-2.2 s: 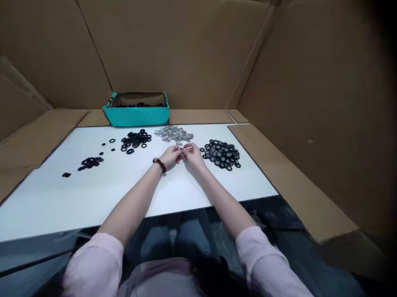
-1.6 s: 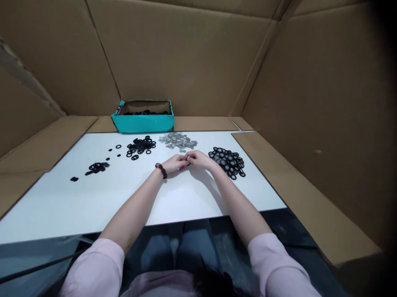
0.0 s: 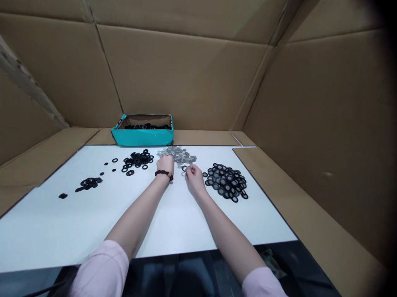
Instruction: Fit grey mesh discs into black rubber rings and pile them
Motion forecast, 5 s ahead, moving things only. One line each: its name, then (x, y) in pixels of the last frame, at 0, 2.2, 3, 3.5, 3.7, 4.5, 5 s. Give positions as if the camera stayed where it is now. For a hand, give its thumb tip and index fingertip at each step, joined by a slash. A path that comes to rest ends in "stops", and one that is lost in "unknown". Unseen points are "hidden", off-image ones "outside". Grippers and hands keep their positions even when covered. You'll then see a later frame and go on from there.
black rubber ring: (185, 168) (185, 172) (183, 180) stops
left hand: (172, 160)/(172, 161) (185, 175)/(182, 175) (182, 178)/(181, 179) (182, 177)/(181, 179) (182, 177)/(181, 180) (185, 180)/(180, 184) (186, 174)/(182, 180)
right hand: (188, 168)/(188, 171) (185, 172)/(186, 174) (179, 177)/(184, 179) (180, 179)/(185, 181) (181, 178)/(184, 181) (181, 175)/(187, 183) (184, 173)/(188, 181)

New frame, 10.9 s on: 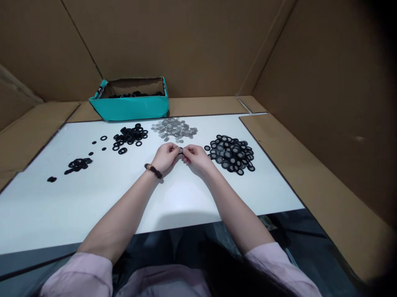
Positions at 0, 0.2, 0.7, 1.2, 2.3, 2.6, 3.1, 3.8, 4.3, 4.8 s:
black rubber ring: (181, 151) (182, 151) (180, 147) (181, 147) (186, 152) (188, 156) (189, 156) (259, 156) (256, 161) (256, 161)
grey mesh disc: (181, 151) (182, 151) (180, 148) (181, 147) hidden hidden hidden (259, 157) (256, 163) hidden
black rubber ring: hidden hidden hidden hidden hidden hidden hidden hidden (145, 135) (182, 145)
left hand: (180, 150)/(178, 154) (181, 152)/(178, 155) (181, 148)/(178, 151) (181, 149)/(178, 152) (187, 155)/(183, 157) (190, 160)/(189, 160) (191, 162)/(190, 163) (125, 149)/(123, 148) (145, 137)/(144, 138) (166, 139)/(166, 139)
right hand: (181, 149)/(184, 154) (182, 149)/(184, 154) (182, 148)/(183, 148) (184, 149)/(181, 145) (186, 151)/(185, 152) (190, 155)/(184, 156) (190, 157)/(187, 158) (261, 155)/(260, 156) (216, 146)/(216, 147) (179, 144)/(182, 150)

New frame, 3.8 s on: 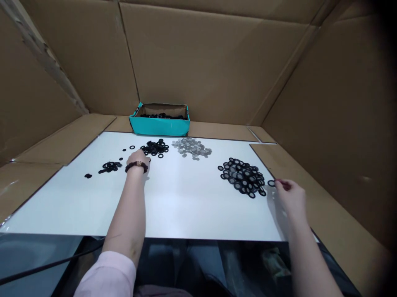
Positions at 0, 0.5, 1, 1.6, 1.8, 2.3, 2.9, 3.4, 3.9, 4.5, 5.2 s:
black rubber ring: hidden (168, 149) (199, 161) (199, 161) (199, 161) (199, 161) (197, 162) (194, 164) (195, 164) (196, 165) (194, 168)
grey mesh disc: hidden hidden hidden hidden hidden hidden (187, 155) (192, 163) (195, 164) (196, 165) (194, 168)
left hand: (149, 158)/(147, 157) (168, 150)/(166, 151) (185, 155)/(184, 155) (183, 153)/(182, 151) (183, 152)/(182, 150) (184, 153)/(181, 151) (185, 157)/(188, 156) (192, 163)/(191, 163) (194, 164)/(194, 166) stops
right hand: (274, 182)/(273, 183) (231, 167)/(230, 168) (197, 161)/(199, 166) (197, 160)/(198, 165) (197, 160)/(198, 165) (196, 160)/(198, 165) (196, 162)/(198, 165) (192, 163)/(195, 166) (194, 167)/(196, 169) (197, 165)/(197, 167) (195, 167)/(196, 172)

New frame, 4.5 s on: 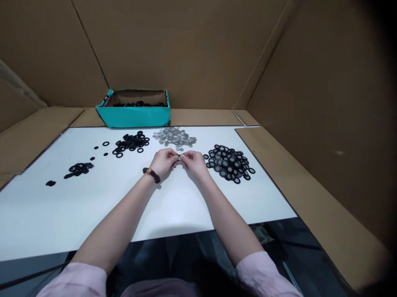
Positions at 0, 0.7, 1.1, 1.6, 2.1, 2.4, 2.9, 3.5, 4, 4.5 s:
left hand: (178, 158)/(178, 159) (176, 158)/(178, 161) (178, 163)/(174, 168) (177, 158)/(173, 162) (178, 161)/(174, 165) (179, 166)/(175, 169) (177, 158)/(175, 163) (179, 159)/(177, 163) (179, 156)/(176, 158) (179, 162)/(176, 163)
right hand: (180, 157)/(181, 159) (179, 159)/(181, 165) (178, 156)/(183, 165) (176, 155)/(181, 161) (181, 158)/(183, 162) (180, 161)/(185, 167) (181, 154)/(183, 162) (178, 156)/(180, 156) (179, 154)/(181, 152) (180, 159)/(179, 156)

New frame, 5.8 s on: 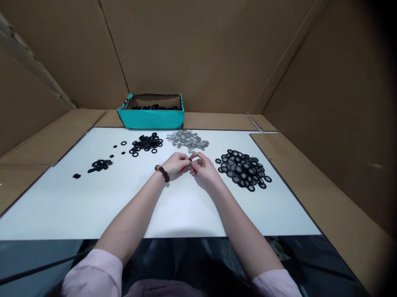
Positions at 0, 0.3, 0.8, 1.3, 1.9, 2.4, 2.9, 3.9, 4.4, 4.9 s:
black rubber ring: (190, 161) (192, 164) (252, 169) hidden hidden hidden hidden hidden hidden hidden
grey mesh disc: hidden hidden hidden hidden hidden (174, 139) (188, 155) (193, 159) stops
left hand: (192, 165)/(187, 166) (194, 169)/(189, 171) (155, 150)/(150, 149) (190, 156)/(189, 156) (180, 144)/(180, 145) (176, 142)/(178, 141) (188, 158)/(189, 157) (192, 160)/(191, 162) (190, 160)/(191, 162) (189, 159)/(191, 163)
right hand: (191, 163)/(189, 160) (193, 164)/(188, 166) (253, 168)/(251, 169) (191, 154)/(193, 159) (196, 152)/(196, 157) (194, 153)/(195, 157) (188, 157)/(192, 159) (194, 157)/(195, 159) (189, 160)/(194, 165) (194, 162)/(197, 166)

